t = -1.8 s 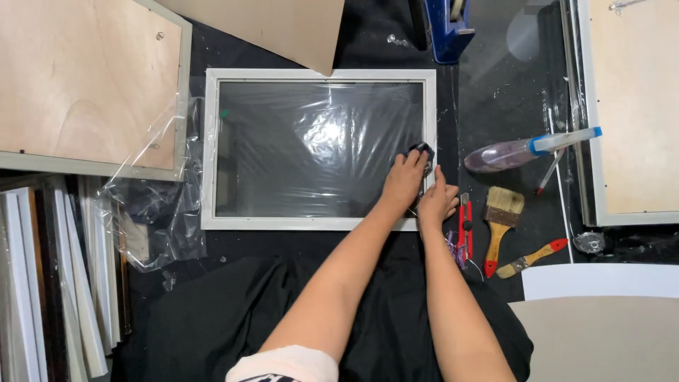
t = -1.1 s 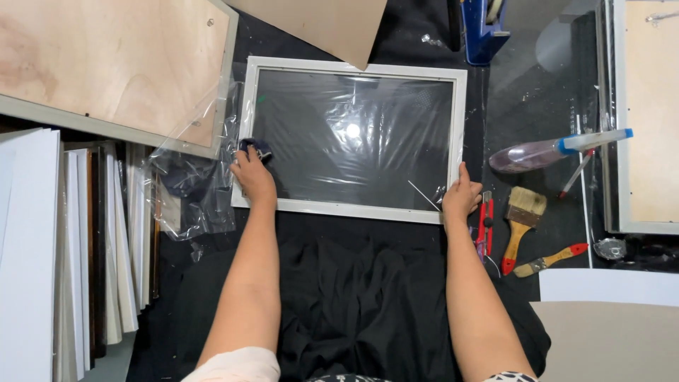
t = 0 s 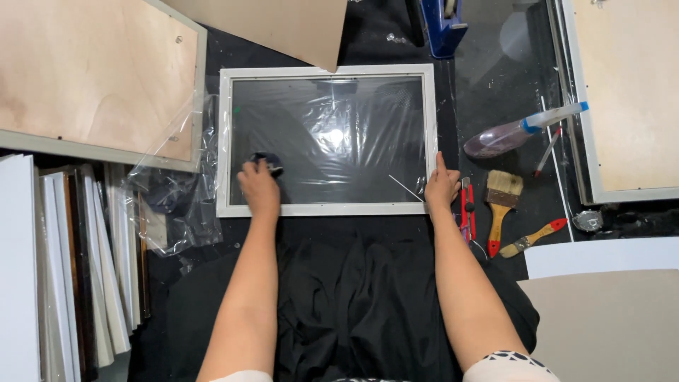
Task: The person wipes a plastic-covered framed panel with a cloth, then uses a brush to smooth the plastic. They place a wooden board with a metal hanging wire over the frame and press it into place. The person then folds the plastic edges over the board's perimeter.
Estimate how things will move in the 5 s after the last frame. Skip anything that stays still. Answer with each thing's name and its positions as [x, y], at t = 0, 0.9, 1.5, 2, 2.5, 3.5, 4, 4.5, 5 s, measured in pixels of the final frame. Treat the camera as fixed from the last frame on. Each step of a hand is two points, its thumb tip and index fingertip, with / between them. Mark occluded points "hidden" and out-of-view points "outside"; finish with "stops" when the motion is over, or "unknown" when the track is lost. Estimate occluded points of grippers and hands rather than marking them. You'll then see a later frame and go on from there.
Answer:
dark blue cloth: [266, 163] [415, 175] [266, 179] [314, 180] [415, 178] [246, 186] [293, 190] [351, 188] [412, 186]
left hand: [262, 176]/[263, 163] [416, 186]/[421, 182] [259, 180]/[265, 176] [315, 182]/[320, 178] [417, 184]/[423, 182] [241, 190]/[249, 187] [290, 189]/[297, 187] [351, 186]/[356, 187] [414, 186]/[418, 187]

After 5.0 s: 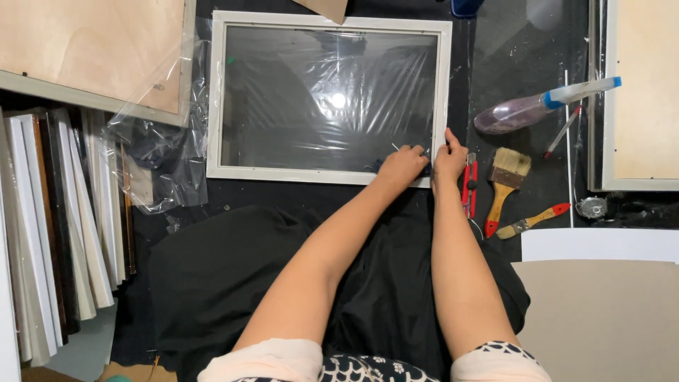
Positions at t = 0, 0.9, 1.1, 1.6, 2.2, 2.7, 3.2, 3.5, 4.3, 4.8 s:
dark blue cloth: [415, 162] [236, 128] [292, 118] [400, 116] [398, 118] [245, 106] [356, 86] [418, 82] [235, 39] [272, 44]
left hand: [417, 163]/[421, 164] [237, 143]/[233, 131] [290, 124]/[288, 106] [418, 133]/[406, 116] [224, 115]/[214, 107] [213, 91]/[223, 97] [215, 97]/[217, 105] [218, 95]/[217, 104] [227, 96]/[222, 105] [239, 107]/[221, 107]
right hand: [444, 146]/[447, 130] [448, 142]/[452, 125] [446, 143]/[449, 126] [446, 144]/[447, 128] [396, 131]/[402, 124] [244, 123]/[238, 107] [368, 101]/[359, 77] [420, 89]/[421, 74] [245, 36]/[236, 25] [283, 42]/[273, 34]

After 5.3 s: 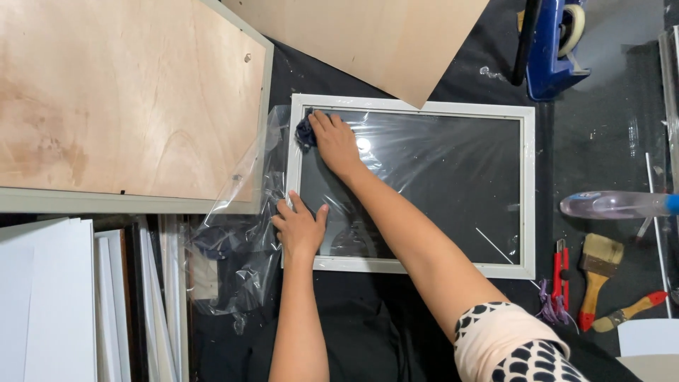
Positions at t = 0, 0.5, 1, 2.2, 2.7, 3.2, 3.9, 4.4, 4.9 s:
dark blue cloth: [308, 132] [364, 127] [428, 133] [497, 139] [477, 127] [309, 171] [475, 179] [310, 187] [478, 207]
left hand: [324, 208]/[291, 197] [323, 206]/[290, 196] [322, 206]/[291, 196] [324, 208]/[292, 196] [324, 204]/[293, 194] [315, 211]/[294, 194] [309, 200]/[294, 195] [296, 190]/[294, 195] [302, 196]/[295, 198]
right hand: [321, 131]/[311, 117] [377, 130]/[366, 114] [447, 135]/[434, 118] [510, 148]/[516, 129] [481, 135]/[498, 121] [315, 175]/[308, 156] [481, 187]/[491, 176] [309, 203]/[306, 184] [488, 220]/[492, 199]

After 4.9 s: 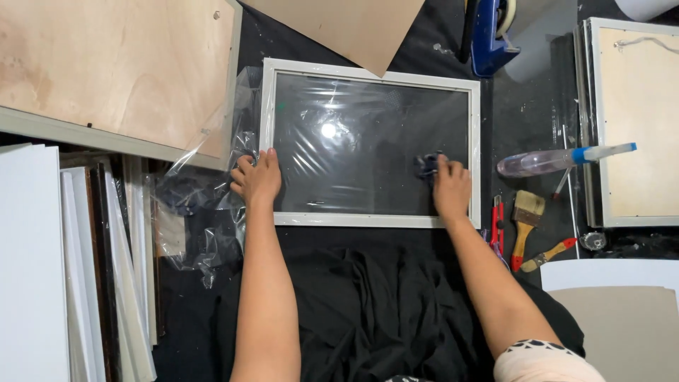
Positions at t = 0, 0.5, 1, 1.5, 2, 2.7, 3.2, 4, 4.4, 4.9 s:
dark blue cloth: [430, 166] [386, 163] [293, 178] [454, 190] [301, 185] [291, 171] [289, 155] [291, 127] [301, 206] [336, 89]
left hand: [269, 148]/[262, 154] [269, 146]/[263, 154] [273, 148]/[272, 163] [272, 157]/[264, 165] [268, 154]/[263, 169] [267, 153]/[271, 169] [267, 150]/[265, 173] [268, 148]/[274, 172] [258, 144]/[260, 169] [261, 146]/[262, 170]
right hand: [438, 177]/[441, 157] [384, 169]/[396, 156] [298, 182]/[286, 171] [467, 197]/[460, 182] [305, 188]/[295, 180] [295, 172]/[282, 169] [292, 159]/[282, 155] [300, 131]/[285, 121] [295, 216]/[282, 214] [345, 88]/[330, 79]

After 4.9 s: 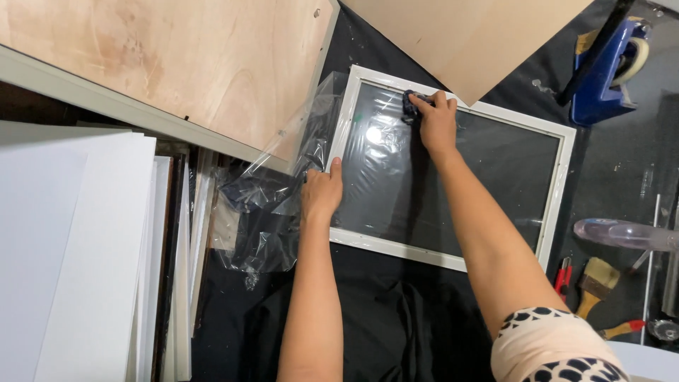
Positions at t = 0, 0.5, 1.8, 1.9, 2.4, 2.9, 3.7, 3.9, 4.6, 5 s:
dark blue cloth: [415, 108] [401, 233] [463, 157] [473, 131] [463, 250] [500, 136] [495, 229] [511, 171] [501, 265] [529, 167]
left hand: [334, 159]/[325, 180] [343, 165]/[329, 183] [350, 176]/[325, 180] [351, 177]/[324, 179] [351, 181]/[323, 178] [353, 185]/[323, 179] [349, 187]/[322, 180] [350, 189]/[322, 179] stops
right hand: [425, 109]/[411, 97] [398, 247]/[387, 237] [475, 164]/[461, 154] [485, 137]/[470, 125] [469, 257]/[450, 249] [510, 144]/[499, 129] [500, 229]/[491, 227] [521, 175]/[512, 170] [509, 268]/[502, 269] [540, 177]/[535, 166]

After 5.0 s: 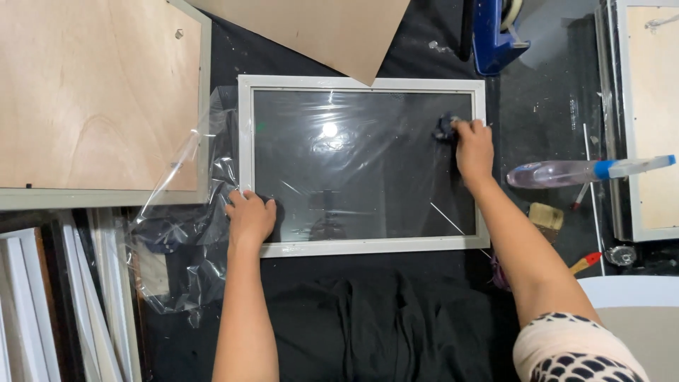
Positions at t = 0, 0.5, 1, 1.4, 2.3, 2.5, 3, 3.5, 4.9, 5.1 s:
dark blue cloth: [447, 129] [455, 123] [470, 230] [380, 259] [538, 297] stops
wide wooden brush with red tip: [544, 224] [544, 224] [544, 224] [544, 224] [526, 231] [530, 229] [533, 220] [455, 232] [352, 189] [474, 185]
left hand: [269, 202]/[245, 195] [271, 202]/[245, 194] [264, 214]/[244, 199] [266, 247]/[240, 226] [291, 251]/[280, 239] [290, 252]/[278, 241] [274, 254]/[270, 239] [227, 249]/[229, 239] [218, 246]/[222, 238] [231, 242]/[236, 235]
right hand: [464, 135]/[455, 126] [466, 124]/[471, 119] [471, 215]/[479, 206] [379, 216]/[376, 202] [516, 255]/[539, 250] [516, 256]/[541, 251] [555, 251]/[580, 246] [488, 235]/[490, 231] [365, 178]/[371, 175] [489, 171]/[495, 169]

